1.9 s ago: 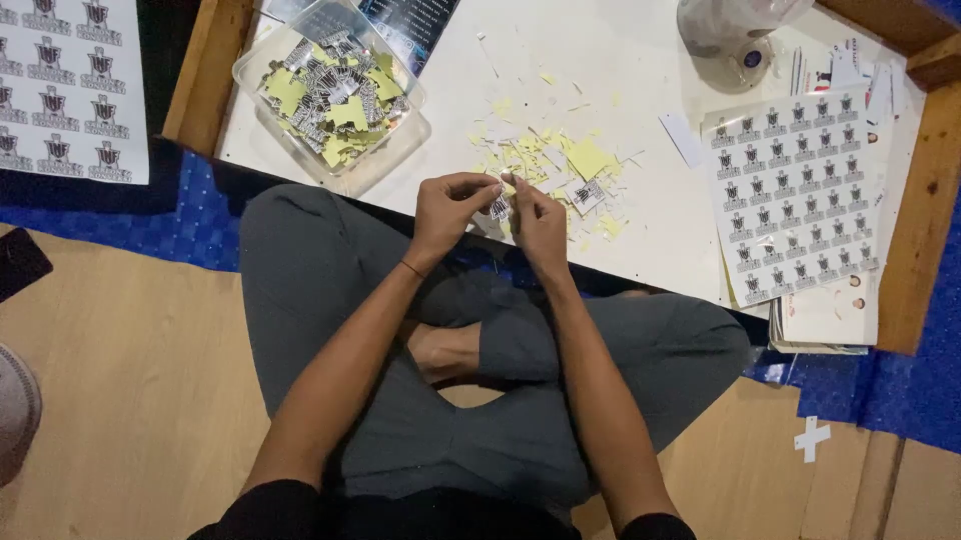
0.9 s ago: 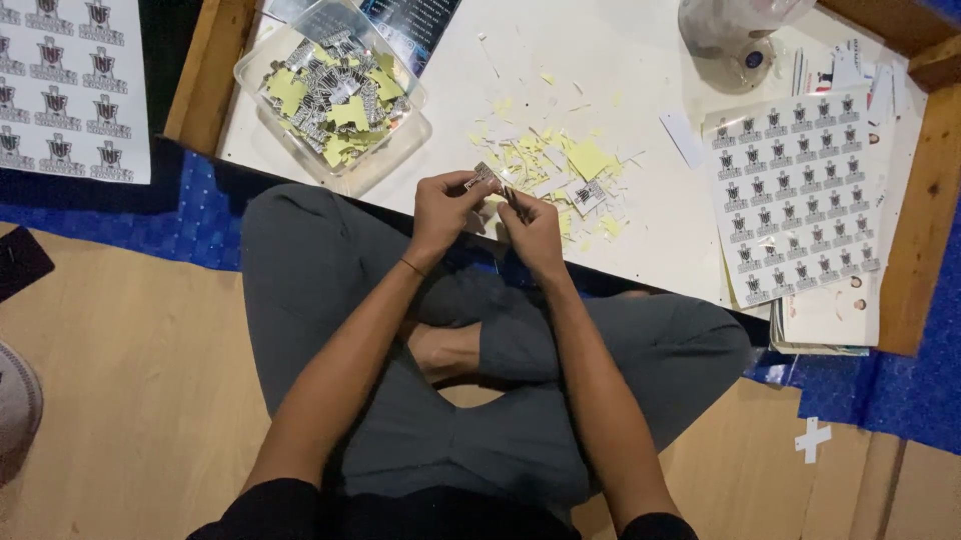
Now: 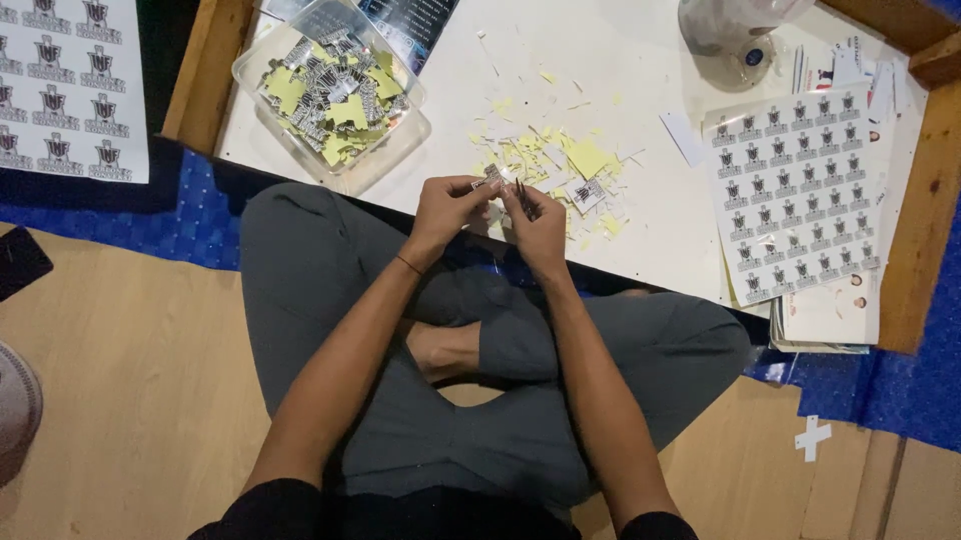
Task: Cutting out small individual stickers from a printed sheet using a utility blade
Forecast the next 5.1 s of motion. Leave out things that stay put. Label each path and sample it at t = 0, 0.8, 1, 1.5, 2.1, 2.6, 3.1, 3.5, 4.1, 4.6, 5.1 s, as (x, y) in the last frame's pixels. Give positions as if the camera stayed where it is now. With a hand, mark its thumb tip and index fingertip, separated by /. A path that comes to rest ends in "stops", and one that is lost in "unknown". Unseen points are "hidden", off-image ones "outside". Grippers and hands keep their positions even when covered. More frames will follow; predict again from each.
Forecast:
small metal cutting tool: (522, 197) (499, 193) (497, 193) (500, 196) (499, 194) (497, 198) (496, 200) (496, 200) (494, 194) (498, 197) (502, 193)
right hand: (504, 191)/(500, 194) (508, 189)/(486, 207) (508, 188)/(488, 210) (510, 190)/(494, 218) (509, 190)/(489, 215) (502, 192)/(494, 216) (498, 193)/(498, 225) (499, 194)/(494, 220) (502, 193)/(486, 209) (506, 190)/(488, 216) (512, 190)/(495, 224)

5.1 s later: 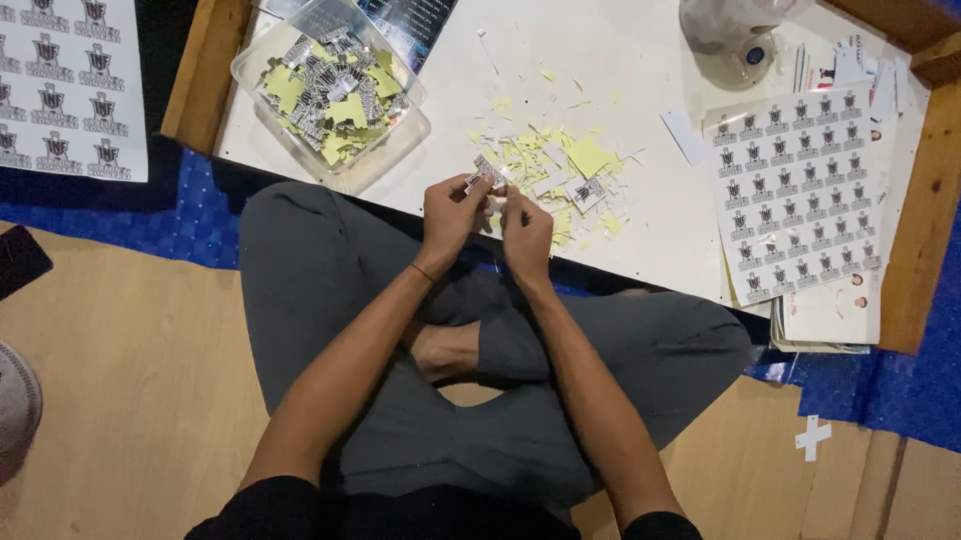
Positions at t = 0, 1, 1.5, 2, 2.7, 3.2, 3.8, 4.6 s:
small printed logo sticker: (483, 175) (498, 177) (494, 159) (497, 161) (497, 162) (513, 175) stops
small metal cutting tool: (502, 192) (513, 199) (501, 189) (498, 194) (497, 195) (525, 185) (500, 190) (501, 197)
right hand: (512, 189)/(495, 223) (495, 194)/(494, 198) (510, 190)/(497, 193) (504, 190)/(488, 207) (503, 191)/(489, 209) (511, 189)/(508, 194) (508, 187)/(495, 208) (508, 188)/(498, 213)

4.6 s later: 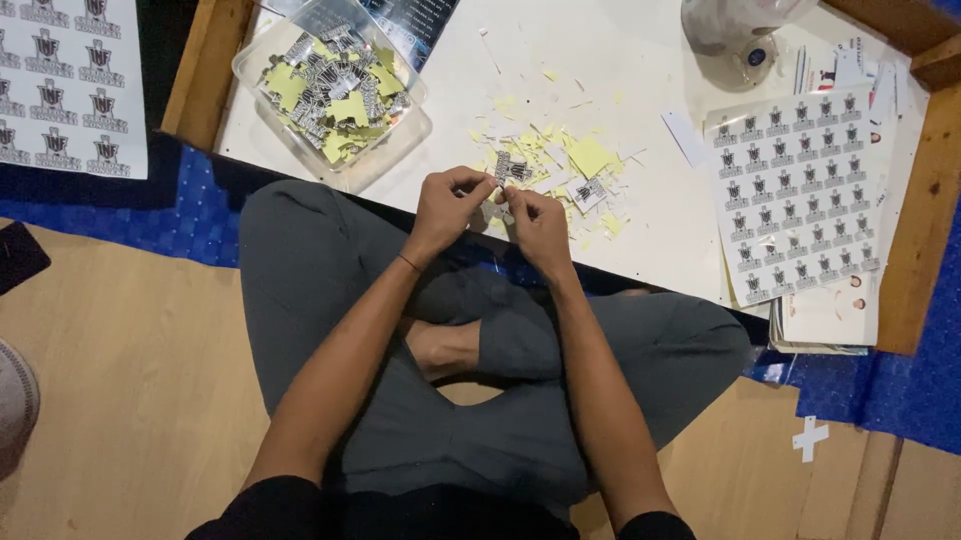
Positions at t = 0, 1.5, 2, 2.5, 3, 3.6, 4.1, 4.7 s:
small metal cutting tool: (503, 197) (502, 194) (503, 193) (508, 186) (521, 189) (533, 186) (501, 186) (503, 189)
right hand: (510, 187)/(499, 212) (506, 187)/(497, 199) (507, 186)/(498, 199) (524, 179)/(507, 187) (510, 188)/(509, 184) (523, 179)/(521, 176) (510, 184)/(490, 195) (511, 179)/(494, 210)

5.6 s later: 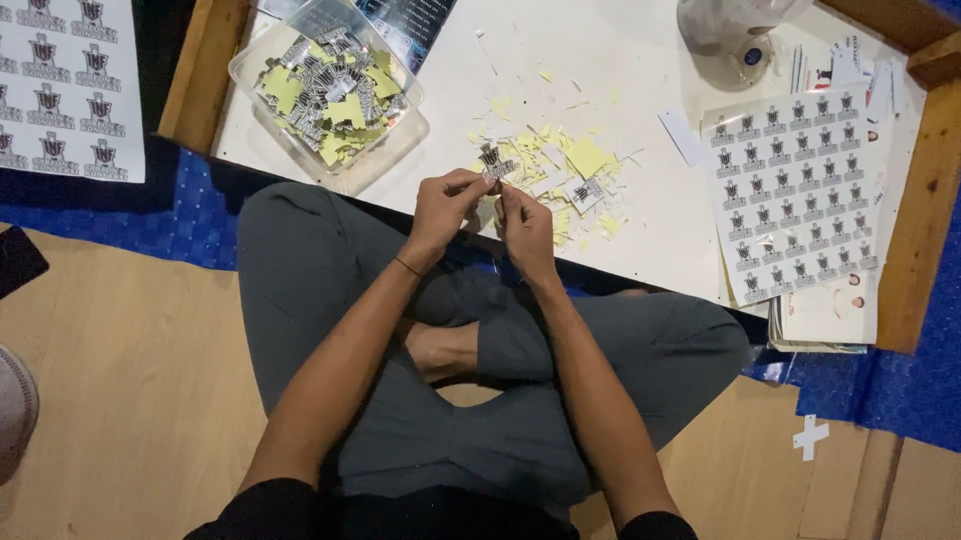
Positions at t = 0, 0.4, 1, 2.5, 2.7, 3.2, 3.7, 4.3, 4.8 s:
small metal cutting tool: (500, 191) (501, 192) (499, 194) (500, 193) (531, 189) (530, 188) (505, 183) (518, 186) (519, 187)
right hand: (511, 185)/(493, 215) (510, 183)/(492, 210) (504, 183)/(497, 220) (511, 188)/(497, 215) (521, 185)/(515, 193) (516, 182)/(512, 191) (520, 180)/(495, 193) (503, 188)/(506, 183) (504, 190)/(505, 183)

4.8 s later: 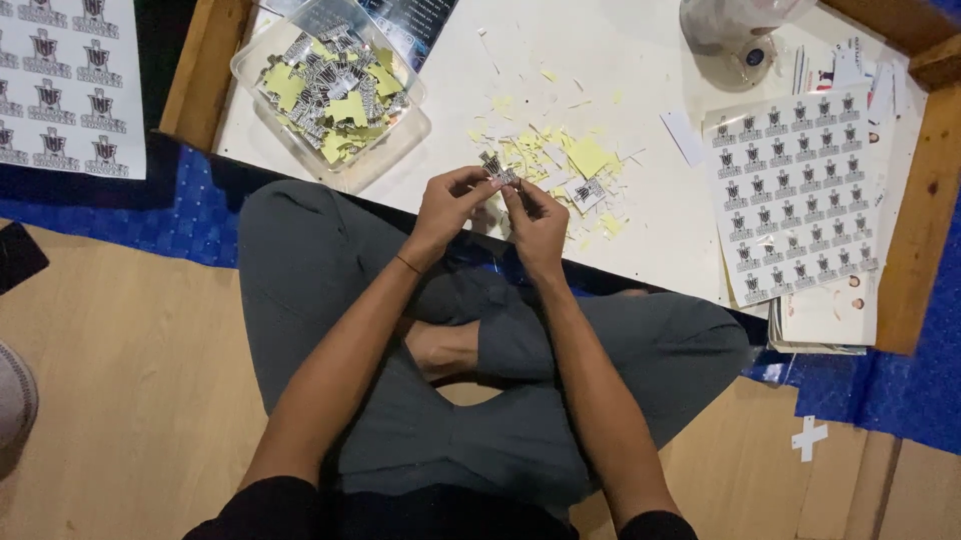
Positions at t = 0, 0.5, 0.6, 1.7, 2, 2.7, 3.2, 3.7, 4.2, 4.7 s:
small metal cutting tool: (520, 187) (515, 186) (515, 186) (501, 194) stops
right hand: (505, 190)/(506, 183) (504, 192)/(504, 184) (505, 192)/(505, 185) (510, 183)/(496, 217) (513, 180)/(501, 216) (513, 182)/(502, 216) (511, 184)/(491, 204) stops

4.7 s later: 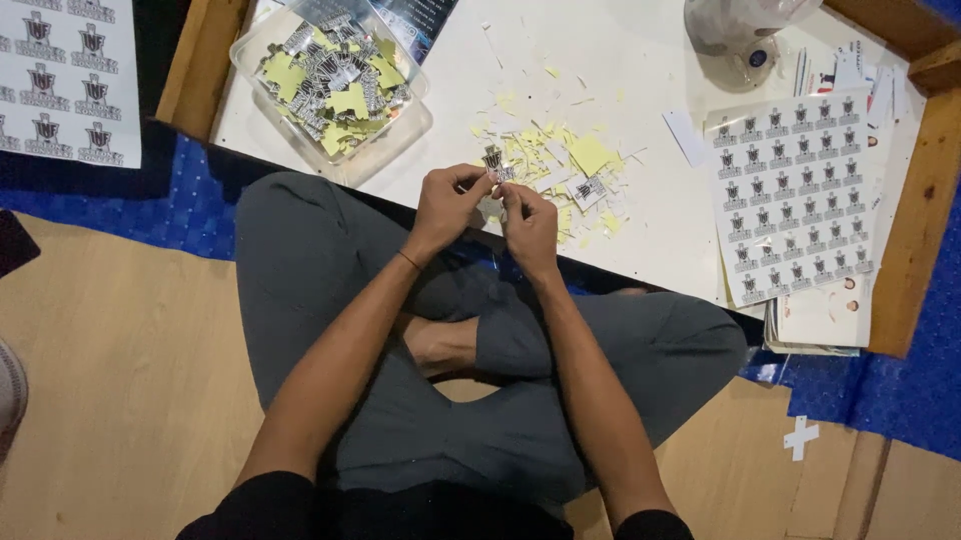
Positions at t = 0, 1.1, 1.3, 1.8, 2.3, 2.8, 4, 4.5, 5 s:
small printed logo sticker: (495, 162) (496, 169) (495, 165) (507, 168) (513, 166) (506, 178) (488, 167) (492, 161) (485, 158)
small metal cutting tool: (500, 193) (501, 196) (508, 186) (522, 189) (533, 189) (536, 180) (511, 181) (511, 179) (502, 177)
left hand: (493, 178)/(493, 180) (497, 183)/(499, 185) (491, 181)/(491, 181) (492, 171)/(491, 186) (494, 186)/(497, 179) (491, 183)/(489, 182) (501, 171)/(498, 170) (503, 168)/(500, 165) (500, 159)/(498, 163)
right hand: (507, 185)/(493, 202) (513, 183)/(499, 222) (528, 185)/(500, 195) (513, 184)/(509, 183) (520, 180)/(515, 179) (519, 176)/(522, 169) (518, 177)/(494, 175) (517, 176)/(514, 151) (513, 171)/(501, 153)

